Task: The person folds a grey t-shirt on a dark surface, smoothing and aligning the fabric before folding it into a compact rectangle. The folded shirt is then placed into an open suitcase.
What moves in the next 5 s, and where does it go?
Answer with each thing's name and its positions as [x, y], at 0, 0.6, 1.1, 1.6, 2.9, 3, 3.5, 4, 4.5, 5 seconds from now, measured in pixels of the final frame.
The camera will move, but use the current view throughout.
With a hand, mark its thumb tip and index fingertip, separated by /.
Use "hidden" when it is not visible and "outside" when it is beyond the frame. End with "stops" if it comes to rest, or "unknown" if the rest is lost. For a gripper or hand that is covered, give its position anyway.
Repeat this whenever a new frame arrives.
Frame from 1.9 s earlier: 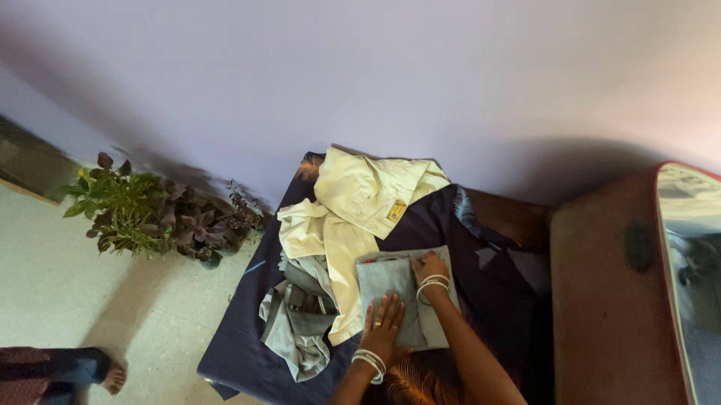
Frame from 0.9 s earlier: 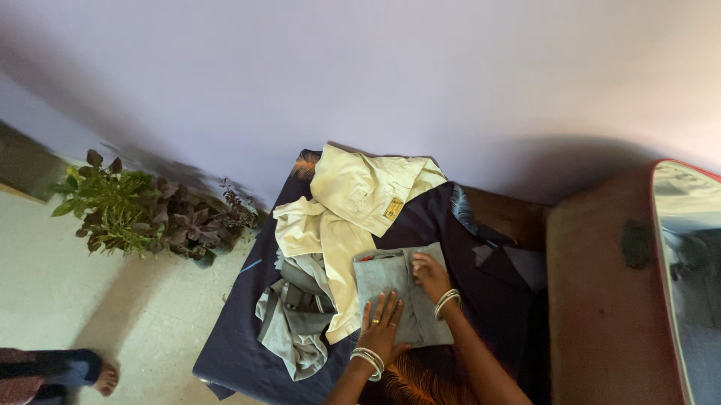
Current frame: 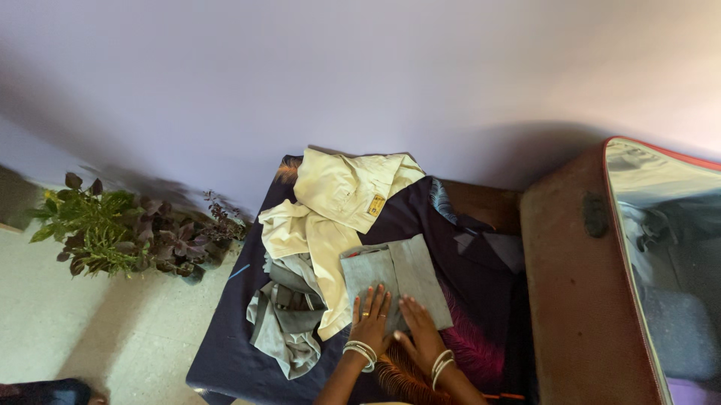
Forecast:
grey t-shirt: [394, 287] [394, 288] [387, 288] [378, 288] [376, 296] [376, 294] [394, 294] stops
left hand: [398, 336]/[386, 292] [402, 337]/[387, 293] [401, 338]/[387, 294] [390, 328]/[389, 298] [388, 272]/[374, 271] [385, 269]/[377, 271] [376, 306]/[349, 283] [395, 327]/[390, 297] [390, 323]/[374, 289] [405, 324]/[369, 287]
right hand: [397, 331]/[402, 298] [435, 314]/[447, 302] [420, 308]/[425, 300] [397, 329]/[395, 314] [387, 337]/[386, 327] [393, 330]/[392, 320] [425, 325]/[427, 301] [404, 332]/[400, 306] [396, 303]/[403, 278] [379, 284]/[389, 272]

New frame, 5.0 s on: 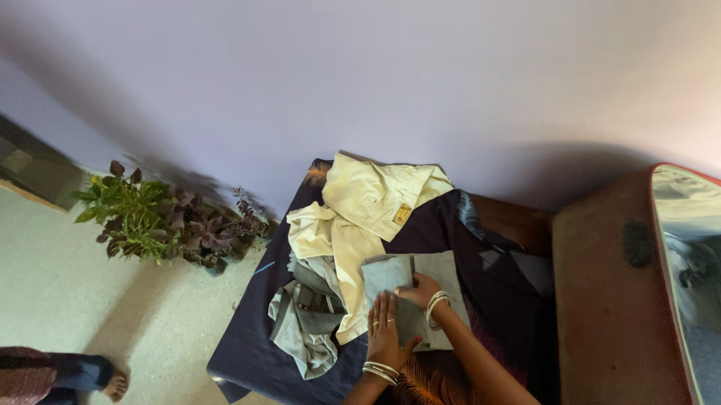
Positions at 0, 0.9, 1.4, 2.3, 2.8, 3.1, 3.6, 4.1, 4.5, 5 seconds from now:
left hand: [422, 337]/[388, 295] [410, 348]/[390, 304] [401, 356]/[389, 319] [402, 359]/[393, 321] [401, 359]/[392, 324] [401, 356]/[393, 327] [397, 355]/[393, 325] [406, 336]/[404, 317] [405, 300]/[388, 271] [406, 293]/[390, 263]
right hand: [397, 293]/[408, 282] [388, 283]/[394, 284] [386, 293]/[388, 270] [363, 303]/[365, 274] [370, 309]/[370, 280] [378, 319]/[379, 290] [393, 338]/[391, 307] [412, 329]/[416, 307] [415, 305]/[423, 280] [406, 307]/[413, 282]

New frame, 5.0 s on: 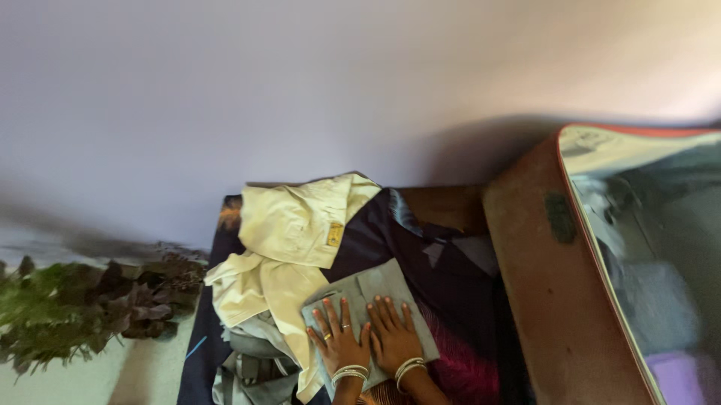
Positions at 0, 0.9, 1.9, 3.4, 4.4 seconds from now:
grey t-shirt: [370, 325] [370, 325] [370, 325] [350, 339] [329, 350]
left hand: [367, 319]/[341, 293] [374, 318]/[351, 292] [408, 317]/[392, 270] [331, 340]/[310, 327] [340, 359]/[315, 351]
right hand: [372, 332]/[372, 303] [382, 328]/[376, 300] [400, 343]/[410, 314] [385, 349]/[388, 329] [339, 371]/[336, 373]

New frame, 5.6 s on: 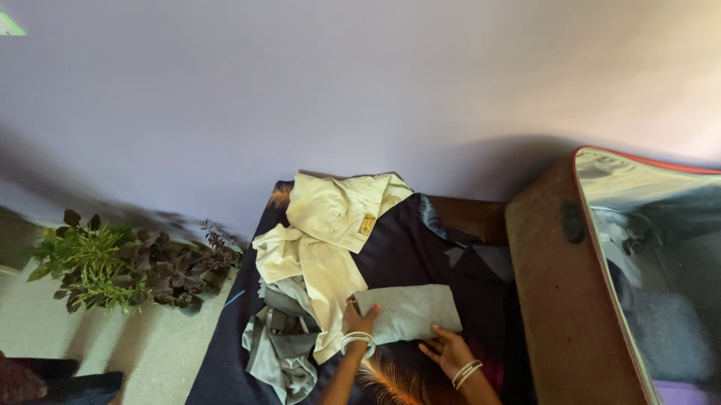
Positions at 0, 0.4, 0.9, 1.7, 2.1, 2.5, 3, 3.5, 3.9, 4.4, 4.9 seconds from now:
grey t-shirt: [406, 313] [400, 315] [397, 314] [397, 314] [397, 314] [397, 314] [401, 327] [401, 313] stops
left hand: [379, 306]/[358, 295] [366, 300]/[351, 285] [387, 309]/[374, 285] [379, 305]/[361, 286] [390, 310]/[382, 288] [381, 305]/[364, 280] [387, 326]/[377, 293] [371, 321]/[379, 306] [401, 300]/[398, 286] [390, 317]/[383, 294] [392, 304]/[383, 284]
right hand: [433, 326]/[432, 328] [433, 336]/[434, 345] [400, 320]/[405, 297] [410, 318]/[429, 291] [391, 319]/[397, 293] [421, 311]/[435, 287] [420, 336]/[419, 311] [435, 327]/[408, 300] [423, 287]/[424, 271] [412, 332]/[420, 306] [407, 316]/[414, 291]

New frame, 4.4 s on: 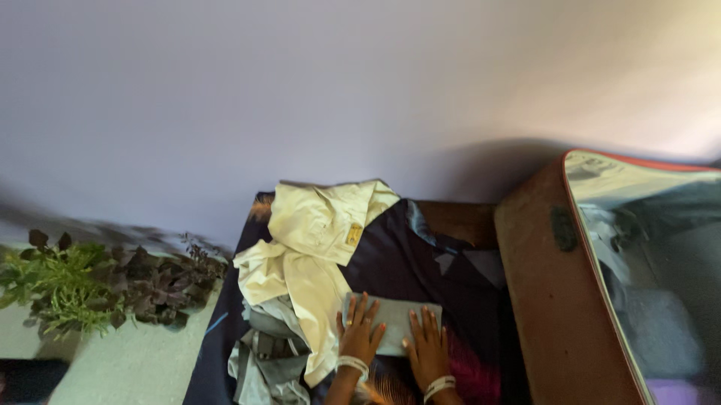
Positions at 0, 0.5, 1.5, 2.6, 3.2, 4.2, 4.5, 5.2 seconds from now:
left hand: [384, 326]/[376, 302] [386, 313]/[376, 292] [394, 318]/[391, 297] [382, 324]/[376, 303] [387, 321]/[378, 298] [379, 327]/[376, 296] [376, 324]/[362, 293] [370, 333]/[378, 310]
right hand: [407, 340]/[415, 313] [402, 324]/[408, 298] [392, 321]/[399, 295] [403, 334]/[419, 310] [402, 325]/[411, 300] [382, 329]/[388, 302] [398, 343]/[409, 310] [403, 330]/[394, 317]

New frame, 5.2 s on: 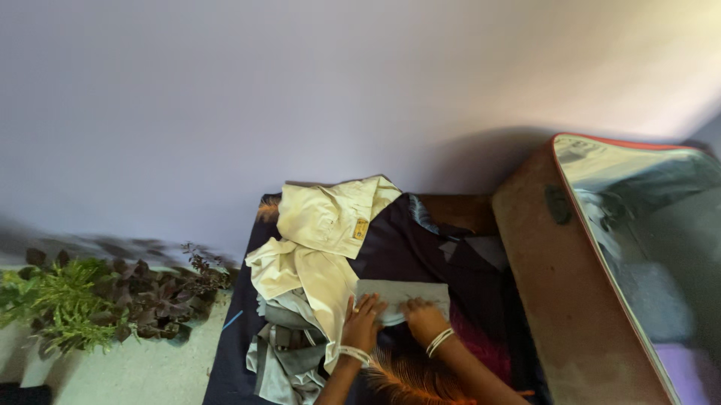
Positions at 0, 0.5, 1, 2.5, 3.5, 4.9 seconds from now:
left hand: [381, 320]/[387, 297] [381, 287]/[372, 275] [399, 311]/[386, 288] [392, 312]/[384, 288] [380, 307]/[350, 297] [365, 287]/[359, 295]
right hand: [411, 315]/[402, 303] [422, 287]/[414, 272] [422, 312]/[431, 289] [411, 314]/[434, 291] [427, 304]/[449, 282] [438, 284]/[443, 286]

